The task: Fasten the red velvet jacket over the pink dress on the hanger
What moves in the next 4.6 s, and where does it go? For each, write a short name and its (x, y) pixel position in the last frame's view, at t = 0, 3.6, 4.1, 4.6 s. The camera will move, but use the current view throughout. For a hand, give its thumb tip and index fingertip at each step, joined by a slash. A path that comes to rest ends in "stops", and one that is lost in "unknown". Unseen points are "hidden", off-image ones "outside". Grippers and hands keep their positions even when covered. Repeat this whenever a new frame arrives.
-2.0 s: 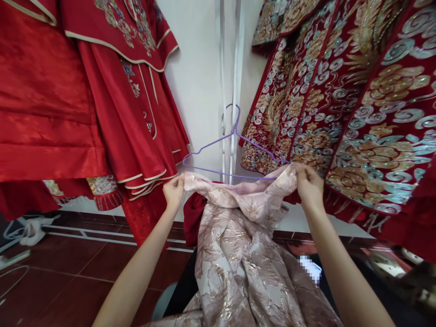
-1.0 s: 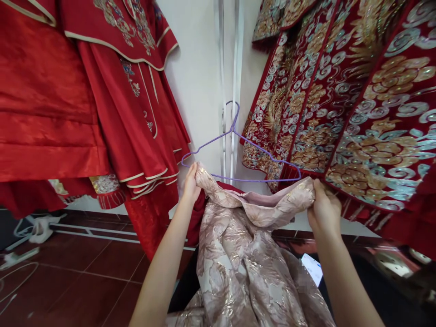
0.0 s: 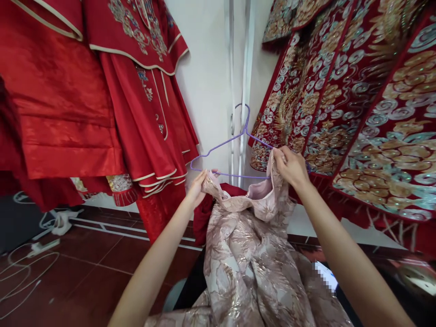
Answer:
red velvet jacket: (232, 191) (247, 181) (248, 181) (249, 168)
left hand: (206, 170)/(209, 172) (203, 181)/(200, 174) (200, 179)/(192, 179) (199, 158)/(196, 158)

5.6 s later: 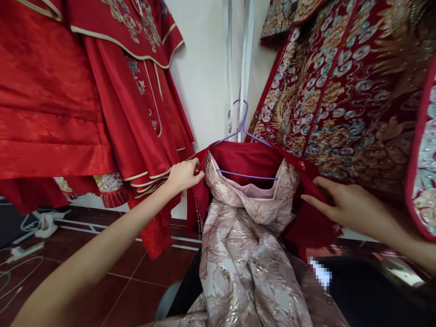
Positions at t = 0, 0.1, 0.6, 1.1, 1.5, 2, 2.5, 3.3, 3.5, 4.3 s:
red velvet jacket: (247, 162) (248, 162) (247, 161) (248, 162) (247, 162) (260, 175) (254, 164) (251, 164) (251, 163) (255, 163)
left hand: (203, 173)/(199, 169) (206, 172)/(201, 169) (204, 171)/(201, 167) (206, 173)/(202, 172) (211, 172)/(209, 173) (216, 168)/(213, 169) (211, 168)/(210, 169) (212, 174)/(210, 172) stops
right hand: (304, 197)/(316, 198) (297, 212)/(301, 211) (289, 172)/(293, 166) (283, 165)/(289, 154) (283, 164)/(286, 160) (241, 178)/(247, 177) (280, 196)/(299, 174) (260, 171)/(261, 166) (268, 167)/(270, 161) (291, 176)/(300, 161)

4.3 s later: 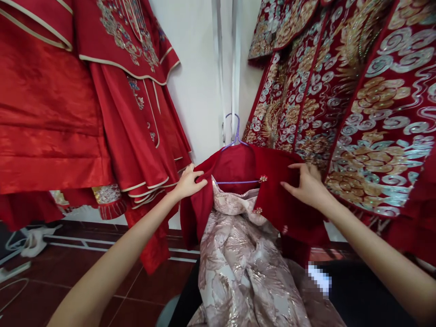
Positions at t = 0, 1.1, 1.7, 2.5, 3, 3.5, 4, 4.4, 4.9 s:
red velvet jacket: (249, 171) (246, 171) (242, 170) (241, 187) (242, 171) (247, 199) stops
left hand: (206, 182)/(205, 181) (202, 179)/(203, 179) (203, 183)/(203, 184) (203, 184)/(201, 184) (212, 190)/(207, 188) (229, 181)/(226, 173) (226, 178)/(224, 175) (229, 182)/(227, 176) (230, 181)/(228, 176)
right hand: (282, 182)/(289, 168) (275, 184)/(287, 150) (267, 174)/(270, 171) (244, 178)/(247, 173) (271, 173)/(275, 168) (237, 180)/(239, 177) (238, 181)/(236, 178) (239, 178)/(234, 175) (238, 178)/(233, 175)

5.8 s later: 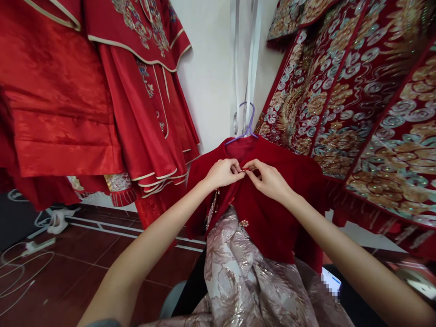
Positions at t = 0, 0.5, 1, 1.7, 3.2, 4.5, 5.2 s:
right hand: (249, 173)/(244, 169) (248, 174)/(246, 170) (247, 174)/(248, 166) (249, 175)/(247, 166) (233, 206)/(230, 197) (231, 202)/(233, 198) (226, 193)/(228, 191)

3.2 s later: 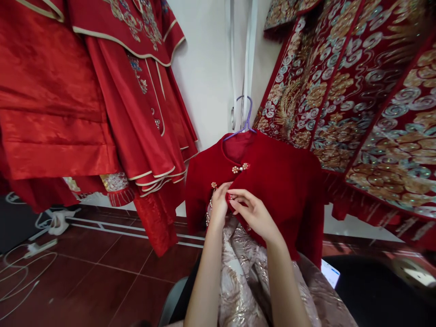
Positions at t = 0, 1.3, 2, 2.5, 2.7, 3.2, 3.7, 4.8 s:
right hand: (232, 203)/(229, 194) (230, 199)/(232, 194) (225, 190)/(227, 188) (223, 189)/(225, 188) (222, 188)/(225, 188) (222, 187)/(223, 187) (237, 200)/(235, 199) (232, 212)/(237, 211)

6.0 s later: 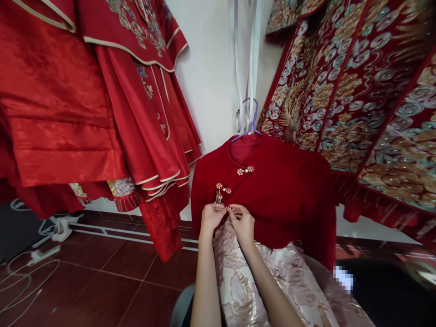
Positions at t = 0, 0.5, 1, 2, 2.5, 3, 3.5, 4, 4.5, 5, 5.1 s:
left hand: (226, 210)/(224, 208) (225, 210)/(225, 209) (207, 203)/(209, 201) (227, 209)/(226, 209) (228, 209)/(227, 208) (225, 194)/(230, 199) (223, 189)/(227, 189) (226, 185)/(230, 187) (252, 172)/(252, 170) stops
right hand: (231, 209)/(230, 208) (231, 208)/(230, 208) (244, 202)/(242, 199) (233, 213)/(231, 208) (233, 214)/(231, 209) (239, 214)/(244, 211) (247, 215)/(252, 215) (246, 218)/(253, 219) (254, 214)/(267, 222) (255, 190)/(255, 189) (264, 167)/(267, 160)

